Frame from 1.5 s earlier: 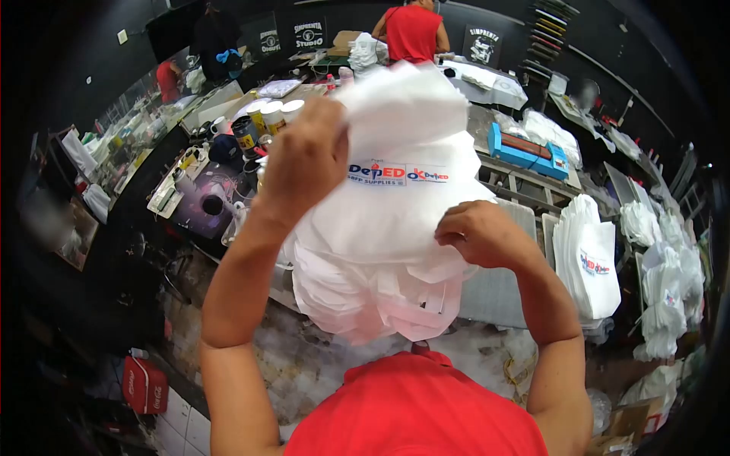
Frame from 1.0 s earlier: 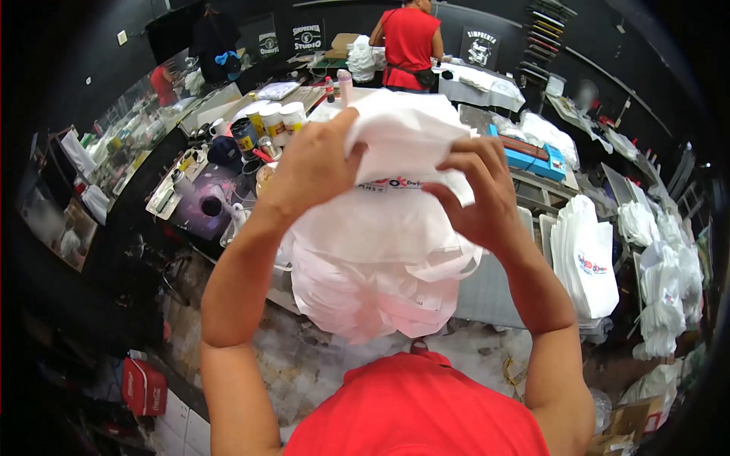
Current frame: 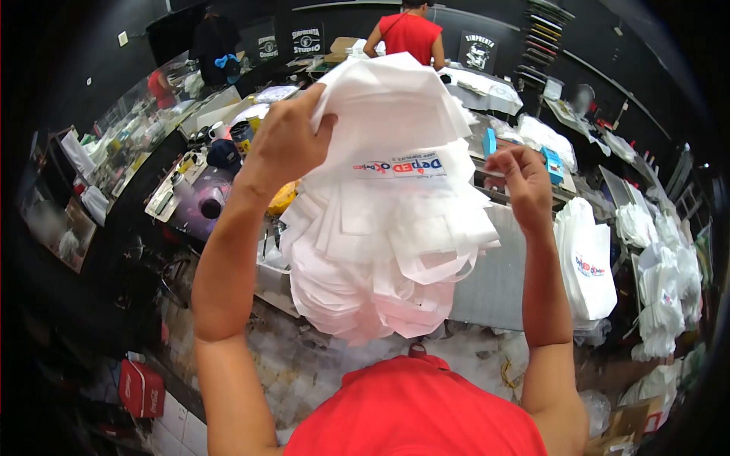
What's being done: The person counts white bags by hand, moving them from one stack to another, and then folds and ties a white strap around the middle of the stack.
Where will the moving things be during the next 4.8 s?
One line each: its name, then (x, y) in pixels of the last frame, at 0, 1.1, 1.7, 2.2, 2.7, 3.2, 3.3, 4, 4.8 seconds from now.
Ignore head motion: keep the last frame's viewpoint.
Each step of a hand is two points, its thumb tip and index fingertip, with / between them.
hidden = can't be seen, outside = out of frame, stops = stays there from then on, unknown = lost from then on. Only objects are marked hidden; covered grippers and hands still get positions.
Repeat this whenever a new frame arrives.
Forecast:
bunch of white printed tote bags: (388, 103) (468, 119) (552, 285) (490, 309) (518, 275) (529, 277) (531, 278) (498, 265) (498, 263)
left hand: (332, 112)/(329, 92) (346, 106)/(360, 96) (525, 275)/(523, 261) (466, 295)/(461, 294) (489, 259)/(485, 251) (499, 254)/(499, 245) (498, 257)/(497, 248) (477, 241)/(466, 237) (476, 256)/(465, 250)
right hand: (499, 157)/(500, 154) (604, 120)/(589, 87) (590, 274)/(590, 268) (523, 295)/(519, 289) (553, 268)/(552, 266) (561, 270)/(560, 265) (569, 274)/(567, 268) (529, 251)/(531, 250) (525, 261)/(526, 260)

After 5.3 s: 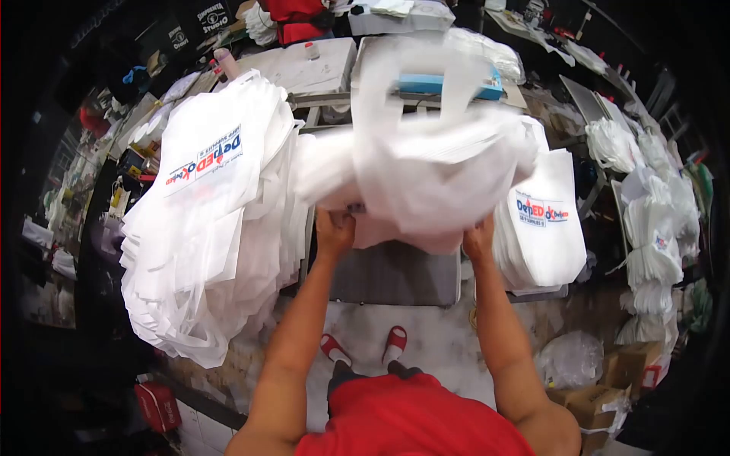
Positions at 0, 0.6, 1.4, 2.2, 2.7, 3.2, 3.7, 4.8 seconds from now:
bunch of white printed tote bags: (411, 188) (395, 230) (391, 230) (354, 259) stops
bunch of white printed tote bags: (205, 165) (205, 165) (205, 165) (205, 165) (199, 192) (186, 213) (182, 218) (197, 184)
left hand: (347, 212)/(336, 191) (353, 226)/(343, 221) (349, 252)/(341, 235) (149, 325)/(123, 269) (142, 301)/(139, 293) (109, 314)/(108, 302) (102, 321)/(103, 311) (89, 284)/(72, 271)
right hand: (462, 210)/(477, 190) (433, 219)/(436, 215) (448, 224)/(457, 215) (196, 237)/(167, 236) (219, 233)/(201, 211) (170, 325)/(154, 319) (169, 322)/(148, 318) (217, 306)/(174, 277)

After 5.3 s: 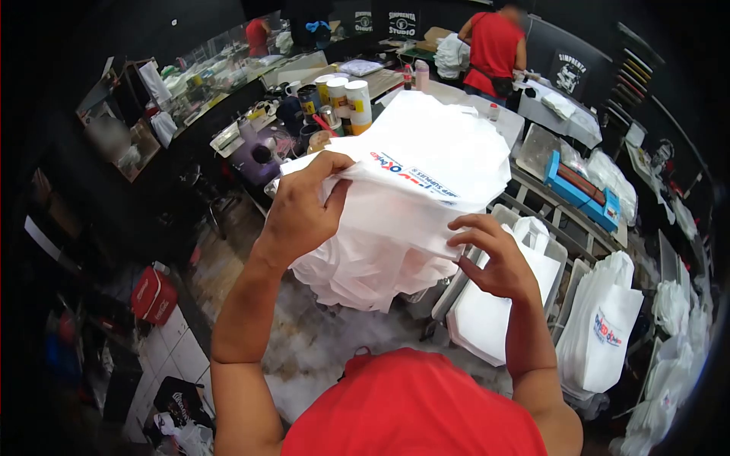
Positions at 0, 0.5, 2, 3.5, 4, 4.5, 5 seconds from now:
bunch of white printed tote bags: (405, 177) (410, 160) (431, 138) (411, 154) (414, 152) stops
left hand: (344, 180)/(349, 144) (412, 188)/(406, 151) (408, 142)/(405, 135) (412, 176)/(421, 149) (383, 158)/(406, 137) (379, 156)/(399, 134) (393, 165)/(401, 144)
right hand: (459, 260)/(455, 242) (433, 177)/(433, 167) (467, 207)/(469, 182) (446, 179)/(448, 170) (428, 225)/(414, 205) (440, 212)/(449, 206) (438, 167)/(451, 154)

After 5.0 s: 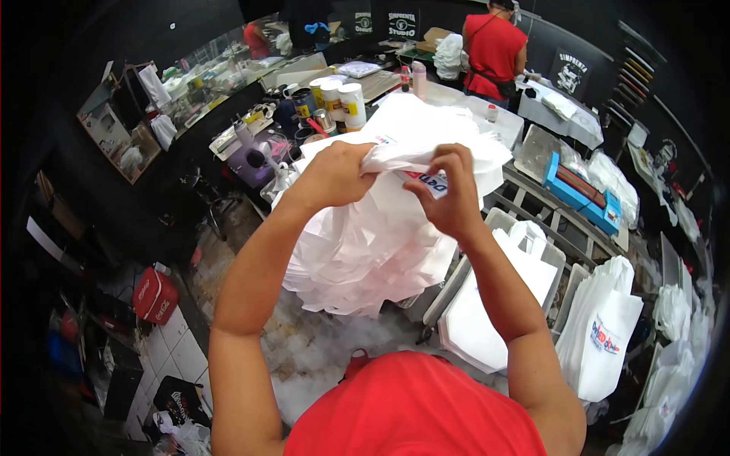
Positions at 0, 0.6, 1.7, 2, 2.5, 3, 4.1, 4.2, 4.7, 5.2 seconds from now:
bunch of white printed tote bags: (405, 154) (406, 166) (427, 158) (415, 171) (419, 172) (433, 153) (570, 166) (612, 201) (650, 266) (642, 275)
left hand: (371, 173)/(380, 152) (354, 179)/(377, 162) (368, 175)/(384, 154) (379, 245)/(397, 218) (428, 137)/(420, 97) (391, 102)/(341, 60) unknown
right hand: (416, 175)/(428, 161) (411, 219)/(420, 213) (501, 165)/(464, 179) (458, 154)/(457, 149) (458, 150)/(461, 134) (493, 149)/(493, 135) unknown

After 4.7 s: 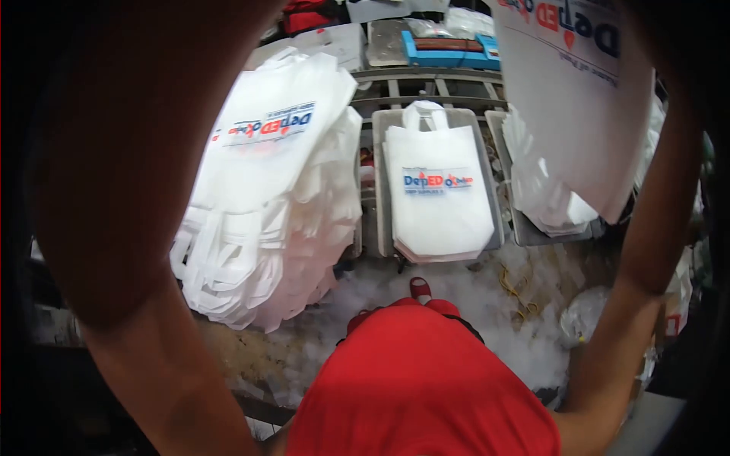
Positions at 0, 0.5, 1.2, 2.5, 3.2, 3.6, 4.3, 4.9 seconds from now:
bunch of white printed tote bags: (570, 51) (569, 78) (568, 92) (441, 192) (480, 87) (461, 142) (442, 185) (438, 185)

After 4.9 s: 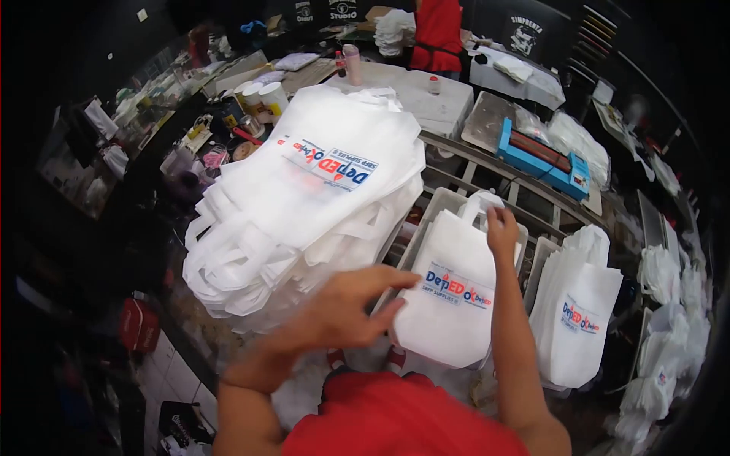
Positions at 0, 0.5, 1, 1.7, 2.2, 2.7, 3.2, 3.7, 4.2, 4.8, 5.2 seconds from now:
bunch of white printed tote bags: (319, 171) (327, 177) (296, 160) (329, 175) (314, 171) (316, 176) (311, 174) (310, 174) (308, 170) (298, 164) (286, 166)
left hand: (401, 299)/(416, 273) (333, 130)/(350, 103) (294, 77)/(316, 74) (365, 106)/(376, 98) (352, 100)/(364, 88) (358, 120)/(366, 113) (336, 119)/(343, 113) (354, 120)/(360, 111) (345, 107)/(360, 91) (315, 87)/(332, 70) (247, 71)/(266, 56)
right hand: (488, 207)/(492, 204) (379, 133)/(382, 126) (395, 143)/(417, 136) (405, 132)/(415, 134) (405, 140)/(419, 139) (405, 139)/(411, 137) (408, 138)/(413, 133) (396, 117)/(395, 121) (411, 135)/(415, 135) (398, 131)/(409, 130) (376, 117)/(393, 114)

